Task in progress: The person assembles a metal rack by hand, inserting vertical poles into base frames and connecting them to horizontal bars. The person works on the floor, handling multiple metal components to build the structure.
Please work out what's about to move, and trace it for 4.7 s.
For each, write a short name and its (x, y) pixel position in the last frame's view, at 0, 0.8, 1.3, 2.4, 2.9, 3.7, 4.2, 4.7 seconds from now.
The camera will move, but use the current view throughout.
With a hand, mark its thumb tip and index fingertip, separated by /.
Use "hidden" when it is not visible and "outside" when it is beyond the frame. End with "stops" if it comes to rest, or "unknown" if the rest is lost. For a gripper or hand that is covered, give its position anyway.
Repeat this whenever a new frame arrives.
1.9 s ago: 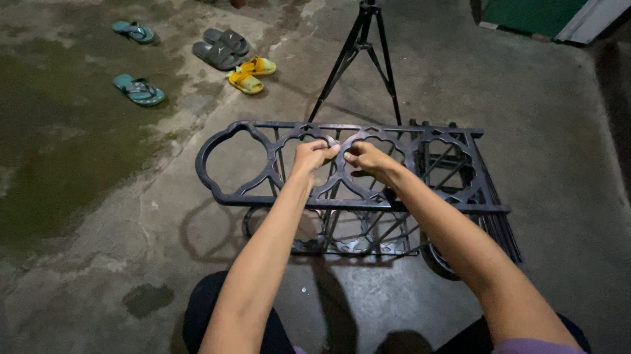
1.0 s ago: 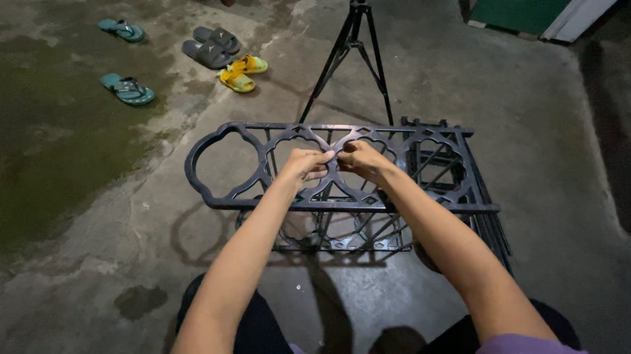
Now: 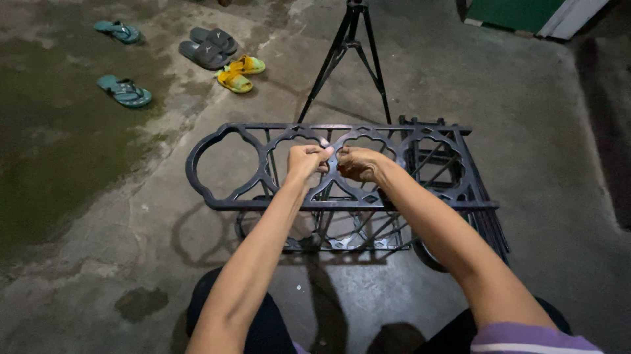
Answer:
left hand: (331, 150)/(329, 156) (333, 148)/(330, 153) (332, 148)/(328, 154) (332, 147)/(329, 153) (331, 148)/(329, 153) (268, 134)/(264, 124) (289, 148)/(271, 121) (290, 153)/(276, 126)
right hand: (335, 160)/(338, 157) (337, 158)/(336, 157) (338, 163)/(335, 158) (340, 151)/(336, 154) (338, 150)/(335, 155) (295, 134)/(307, 101) (328, 99)/(333, 76) (300, 126)/(308, 100)

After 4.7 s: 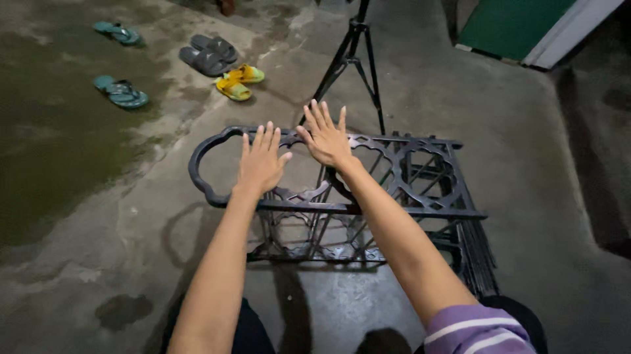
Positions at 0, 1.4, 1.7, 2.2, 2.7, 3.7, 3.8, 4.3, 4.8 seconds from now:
shoe rack with silver bars and black scalloped sides: (330, 195) (329, 189) (345, 181) (354, 124) (332, 135) (351, 173) (350, 173) (342, 180) (341, 174)
left hand: (289, 156)/(276, 129) (368, 172)/(366, 164) (345, 168)/(359, 153) (338, 171)/(337, 151) (337, 159)/(332, 150) (339, 169)/(348, 181) (335, 167)/(343, 179) (377, 156)/(359, 150) (381, 157)/(372, 157)
right hand: (300, 130)/(308, 105) (393, 187)/(403, 154) (404, 189)/(402, 156) (446, 166)/(477, 138) (424, 190)/(441, 166) (392, 180)/(399, 165) (411, 173)/(419, 152) (391, 172)/(393, 162) (388, 167)/(393, 161)

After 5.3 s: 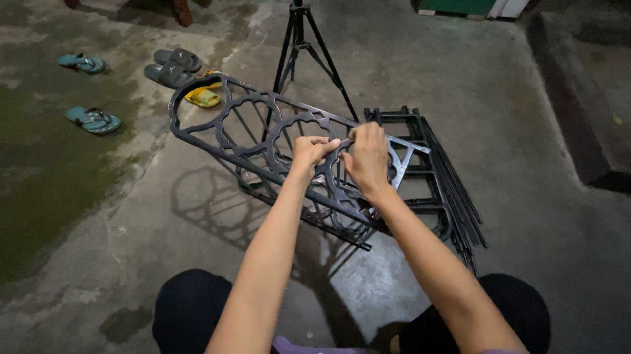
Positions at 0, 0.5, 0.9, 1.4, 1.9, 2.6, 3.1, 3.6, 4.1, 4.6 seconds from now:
shoe rack with silver bars and black scalloped sides: (299, 165) (299, 163) (298, 163) (298, 162) (300, 162) (299, 164) (298, 164) (303, 165) (305, 170) (298, 179)
left hand: (338, 142)/(333, 143) (339, 143)/(331, 140) (340, 144)/(332, 141) (340, 140)/(332, 139) (341, 140)/(330, 138) (339, 146)/(329, 143) (341, 148)/(329, 144) (344, 146)/(333, 144) (336, 151)/(333, 147) (326, 181)/(319, 169)
right hand: (346, 156)/(355, 141) (341, 157)/(338, 157) (342, 160)/(343, 159) (342, 161)/(345, 160) (343, 163)/(346, 163) (346, 165)/(347, 165) (347, 165)/(347, 165) (344, 162)/(345, 166) (328, 138)/(331, 113) (322, 139)/(332, 111)

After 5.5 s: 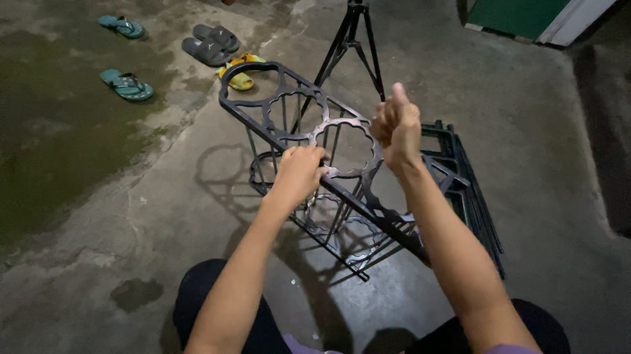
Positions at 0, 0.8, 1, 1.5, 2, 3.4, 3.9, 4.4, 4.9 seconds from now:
shoe rack with silver bars and black scalloped sides: (330, 174) (331, 172) (331, 172) (327, 175) (329, 165) (314, 126) (321, 149) (326, 136) (317, 133)
left hand: (327, 171)/(324, 160) (290, 164)/(288, 158) (292, 170)/(284, 165) (303, 172)/(293, 154) (367, 184)/(363, 155) (226, 148)/(222, 161) (208, 132)/(217, 128) (221, 159)/(234, 159) (214, 145)/(212, 134)
right hand: (401, 97)/(402, 129) (315, 121)/(324, 149) (307, 135)/(316, 156) (353, 132)/(366, 103) (389, 128)/(397, 106) (412, 171)/(413, 147) (402, 178)/(412, 165) (394, 176)/(406, 160) (404, 147)/(427, 124)

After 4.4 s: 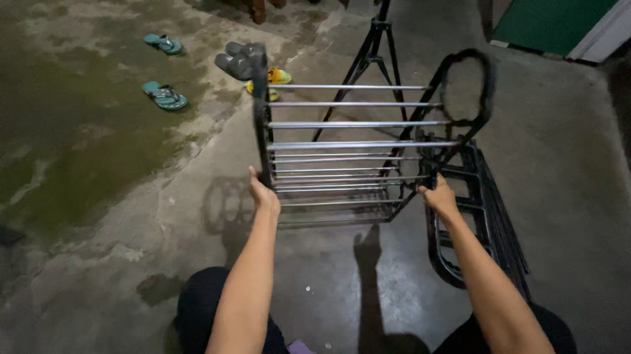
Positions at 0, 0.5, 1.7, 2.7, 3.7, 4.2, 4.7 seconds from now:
shoe rack with silver bars and black scalloped sides: (350, 148) (341, 144) (341, 141) (285, 126) (244, 132) stops
black ladder-shaped plastic side panel: (457, 210) (457, 210) (457, 210) (457, 210) (457, 210) (451, 200) (423, 201)
black ladder-shaped plastic side panel: (453, 213) (453, 213) (453, 213) (453, 213) (453, 213) (453, 213) (424, 202)
left hand: (249, 168)/(261, 168) (244, 154)/(242, 143) (280, 155)/(244, 142) (279, 164)/(272, 148) (355, 195)/(353, 186) (371, 228)/(371, 228) (364, 231)/(354, 226)
right hand: (419, 189)/(432, 174) (429, 160)/(453, 137) (420, 157)/(433, 155) (355, 142)/(363, 142) (404, 196)/(412, 187) (413, 254)/(431, 241) (366, 232)/(372, 219)

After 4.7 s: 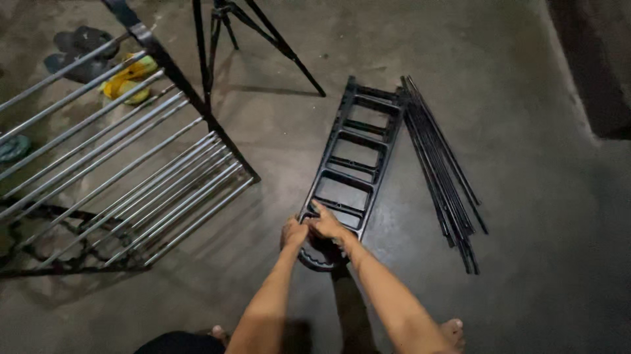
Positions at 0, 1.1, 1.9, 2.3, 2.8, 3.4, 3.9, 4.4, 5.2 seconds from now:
shoe rack with silver bars and black scalloped sides: (116, 159) (103, 166) (59, 200) (94, 188) stops
black ladder-shaped plastic side panel: (353, 169) (330, 185) (330, 185) (343, 177) (321, 168) (301, 147) (294, 146) (299, 164) (302, 160)
black ladder-shaped plastic side panel: (355, 169) (345, 175) (345, 175) (345, 175) (322, 169) (324, 169) (326, 173) (327, 194) (358, 202)
left hand: (307, 218)/(295, 214) (185, 203)/(175, 185) (187, 178)/(183, 164) (297, 203)/(285, 189) (269, 201)/(263, 197) (257, 183)/(241, 176) (270, 193)/(255, 188) (290, 208)/(283, 202) (283, 213)/(284, 201)
right hand: (307, 222)/(311, 202) (249, 167)/(254, 143) (242, 155)/(241, 132) (363, 184)/(378, 181) (327, 210)/(336, 198) (349, 178)/(355, 174) (336, 225)/(326, 214) (350, 194)/(365, 189) (381, 208)/(390, 213)

